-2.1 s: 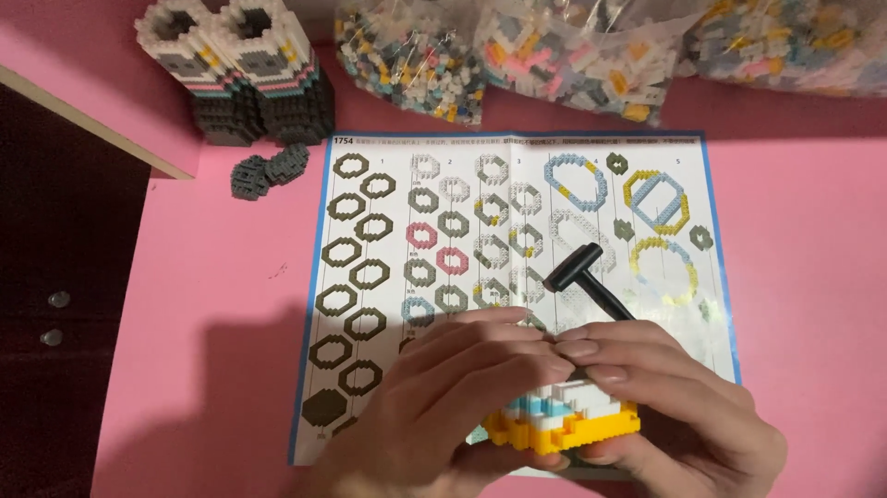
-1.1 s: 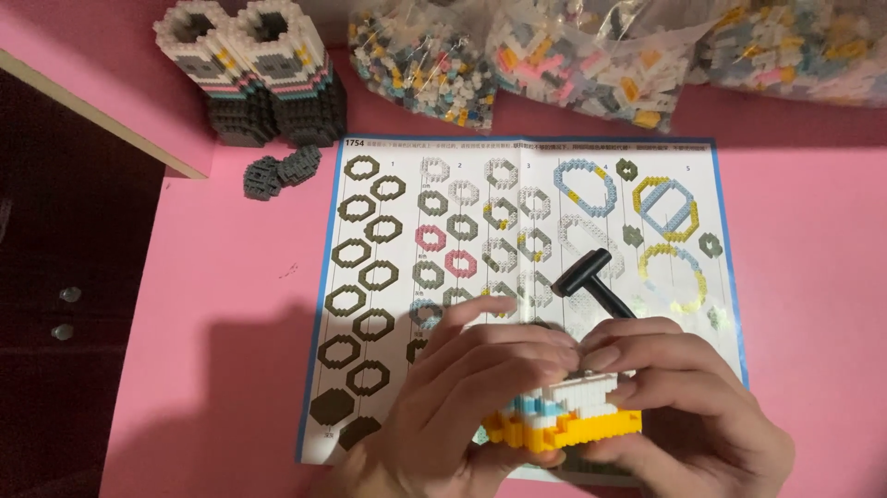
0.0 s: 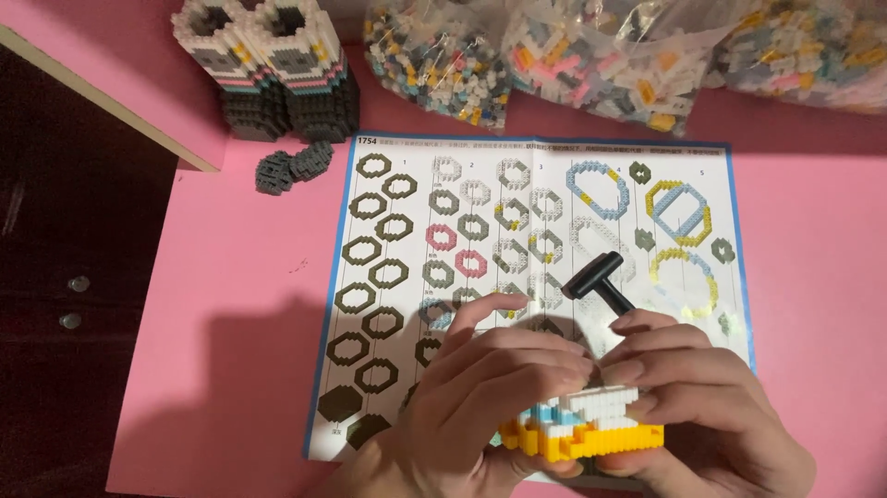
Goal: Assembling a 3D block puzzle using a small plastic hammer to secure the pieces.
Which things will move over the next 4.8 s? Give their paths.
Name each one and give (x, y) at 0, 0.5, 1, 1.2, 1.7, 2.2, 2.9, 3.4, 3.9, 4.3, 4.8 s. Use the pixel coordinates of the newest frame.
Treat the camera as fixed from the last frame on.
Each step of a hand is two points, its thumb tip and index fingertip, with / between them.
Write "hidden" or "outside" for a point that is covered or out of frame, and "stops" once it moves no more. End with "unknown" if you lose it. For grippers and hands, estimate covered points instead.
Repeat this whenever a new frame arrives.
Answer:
white, yellow and blue block assembly: (577, 412) (590, 416) (596, 420) (585, 405) (582, 409) (566, 404) (605, 379) (607, 374) (608, 399) (628, 425) (611, 430)
left hand: (567, 465)/(574, 376) (572, 464)/(599, 380) (597, 469)/(603, 378) (590, 456)/(594, 359) (608, 458)/(600, 363) (598, 457)/(584, 357) (612, 398)/(600, 330) (623, 408)/(604, 336) (607, 438)/(575, 372) outside/(606, 415) outside/(588, 418)
right hand: (613, 458)/(637, 404) (695, 464)/(655, 404) (668, 448)/(649, 391) (604, 462)/(628, 404) (601, 440)/(619, 401) (606, 456)/(601, 405) (621, 396)/(655, 402) (649, 373)/(645, 386) (671, 448)/(701, 355) (694, 470)/(702, 397) (726, 474)/(675, 436)

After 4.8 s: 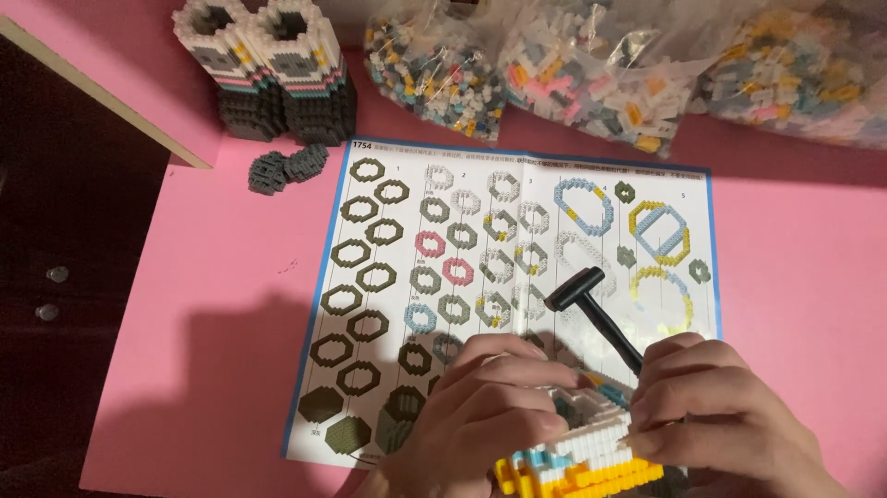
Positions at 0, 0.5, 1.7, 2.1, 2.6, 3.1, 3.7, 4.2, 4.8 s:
white, yellow and blue block assembly: (579, 437) (570, 424) (578, 408) (585, 439) (567, 440) (566, 436) (563, 433) (559, 431) (556, 420)
left hand: outside/(557, 425) outside/(567, 413) (567, 485)/(581, 413) outside/(579, 422) outside/(561, 405) (527, 462)/(556, 398) (518, 438)/(552, 404) (559, 464)/(553, 398) (560, 474)/(572, 402)
right hand: (684, 483)/(641, 445) (634, 455)/(630, 442) outside (653, 471)/(641, 460) (659, 462)/(661, 464) (635, 454)/(647, 468) (660, 465)/(637, 439) (594, 478)/(613, 422) (608, 485)/(626, 429)

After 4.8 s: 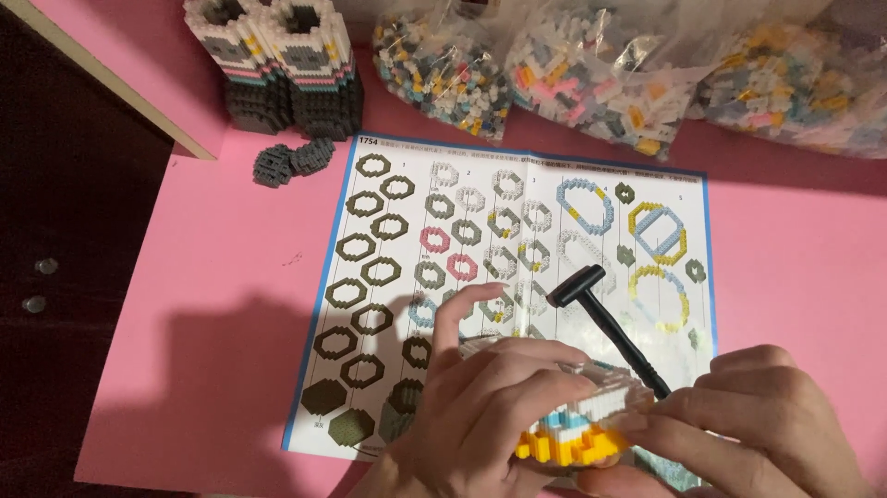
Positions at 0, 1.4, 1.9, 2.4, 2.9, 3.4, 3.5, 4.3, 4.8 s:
white, yellow and blue block assembly: (565, 408) (572, 391) (553, 377) (547, 380) (529, 395) (526, 395) (526, 392) (589, 454) (574, 451)
left hand: (580, 453)/(585, 389) (602, 452)/(599, 389) (572, 424)/(560, 418) (569, 416)/(586, 359) (560, 445)/(591, 399) (586, 458)/(613, 437) (593, 460)/(617, 442) (616, 477)/(618, 380) outside/(624, 362)
right hand: (612, 473)/(630, 418) (729, 395)/(730, 425) (636, 436)/(644, 328) (573, 465)/(610, 339) outside/(603, 366) outside/(599, 386) outside/(604, 387) outside/(656, 431) outside/(657, 449)

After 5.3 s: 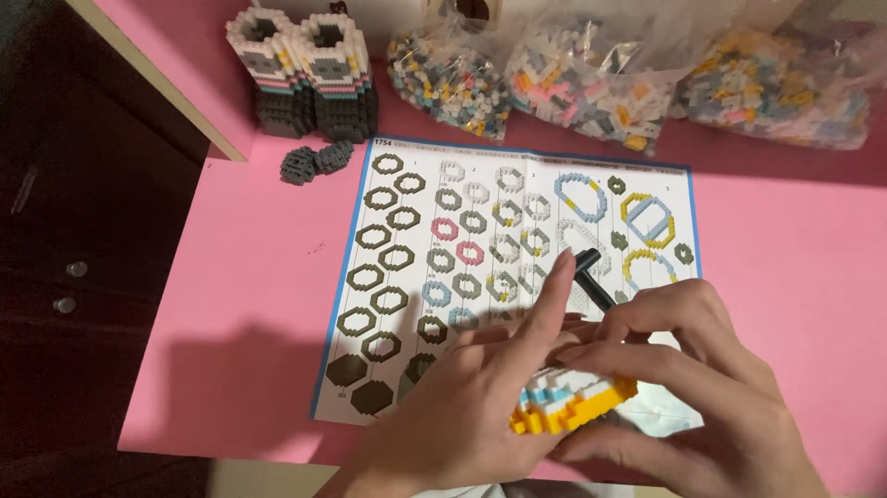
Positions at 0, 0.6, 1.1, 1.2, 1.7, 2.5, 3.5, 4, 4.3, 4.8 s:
white, yellow and blue block assembly: (561, 387) (577, 375) (583, 385) (588, 392) (584, 398) (577, 380) (585, 436) (582, 354) (581, 349) (566, 313)
left hand: (580, 424)/(572, 266) (589, 405)/(596, 279) (596, 416)/(607, 290) (626, 435)/(614, 292) (597, 448)/(588, 328) (573, 390)/(585, 327) outside/(595, 437) (493, 297)/(534, 294) (541, 314)/(530, 330) (556, 365)/(557, 326)
right hand: (568, 459)/(571, 359) (587, 431)/(617, 350) (576, 461)/(632, 355) (593, 466)/(665, 360) (583, 446)/(584, 370) (561, 453)/(631, 343) (657, 485)/(614, 413) (618, 413)/(625, 395) (617, 407)/(648, 395) (578, 427)/(670, 338)

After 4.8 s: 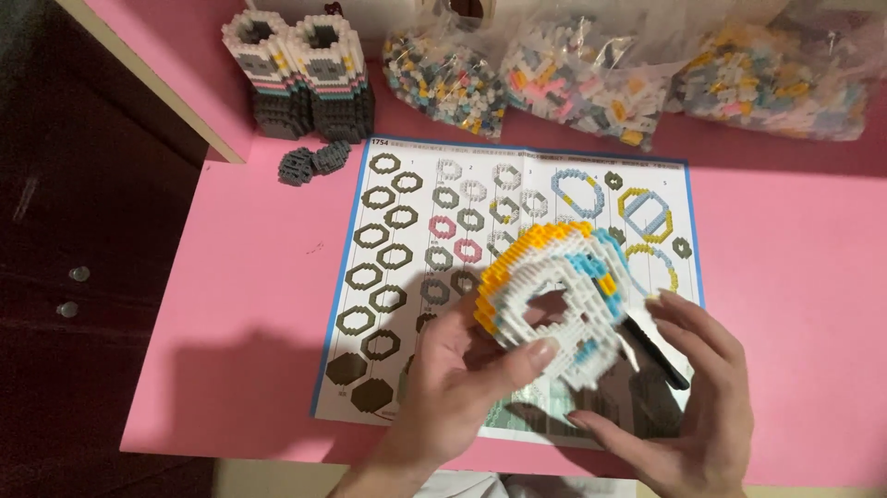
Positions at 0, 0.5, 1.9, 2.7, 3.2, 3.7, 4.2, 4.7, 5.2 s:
white, yellow and blue block assembly: (557, 304) (588, 332) (561, 356) (601, 361) (594, 351) (627, 347) (617, 345) (585, 368) (561, 386)
left hand: (547, 356)/(549, 317) (570, 397)/(567, 306) (517, 402)/(567, 358) (557, 416)/(586, 354) (516, 375)/(479, 284) (534, 368)/(530, 343) (517, 348)/(497, 305) (508, 344)/(491, 286) (470, 315)/(514, 303)
right hand: (573, 419)/(662, 328) (567, 392)/(636, 314) (568, 441)/(700, 424) (607, 428)/(718, 454) (648, 403)/(744, 390) (661, 344)/(667, 384) (683, 345)/(696, 347) (673, 438)/(699, 446) (588, 485)/(635, 462)

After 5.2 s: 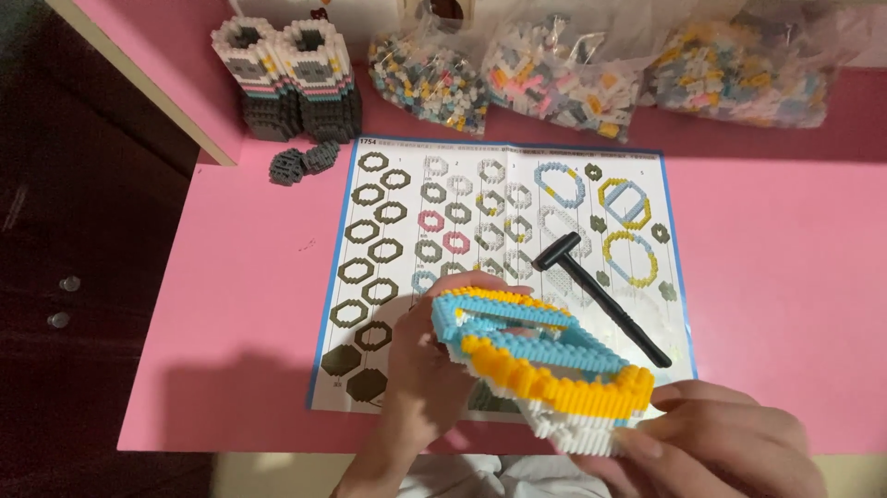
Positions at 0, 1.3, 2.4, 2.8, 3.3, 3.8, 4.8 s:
white, yellow and blue block assembly: (546, 365) (544, 344) (534, 352) (545, 359) stops
left hand: (457, 302)/(499, 290) (502, 372)/(475, 309) (487, 398)/(472, 334) (488, 402)/(478, 332) (494, 404)/(484, 339) (507, 407)/(483, 347) (513, 357)/(515, 327)
right hand: (575, 458)/(618, 433) (619, 384)/(647, 373) (584, 404)/(599, 368) (566, 422)/(589, 368) (579, 419)/(589, 378) (563, 418)/(589, 353) (546, 399)/(571, 351)

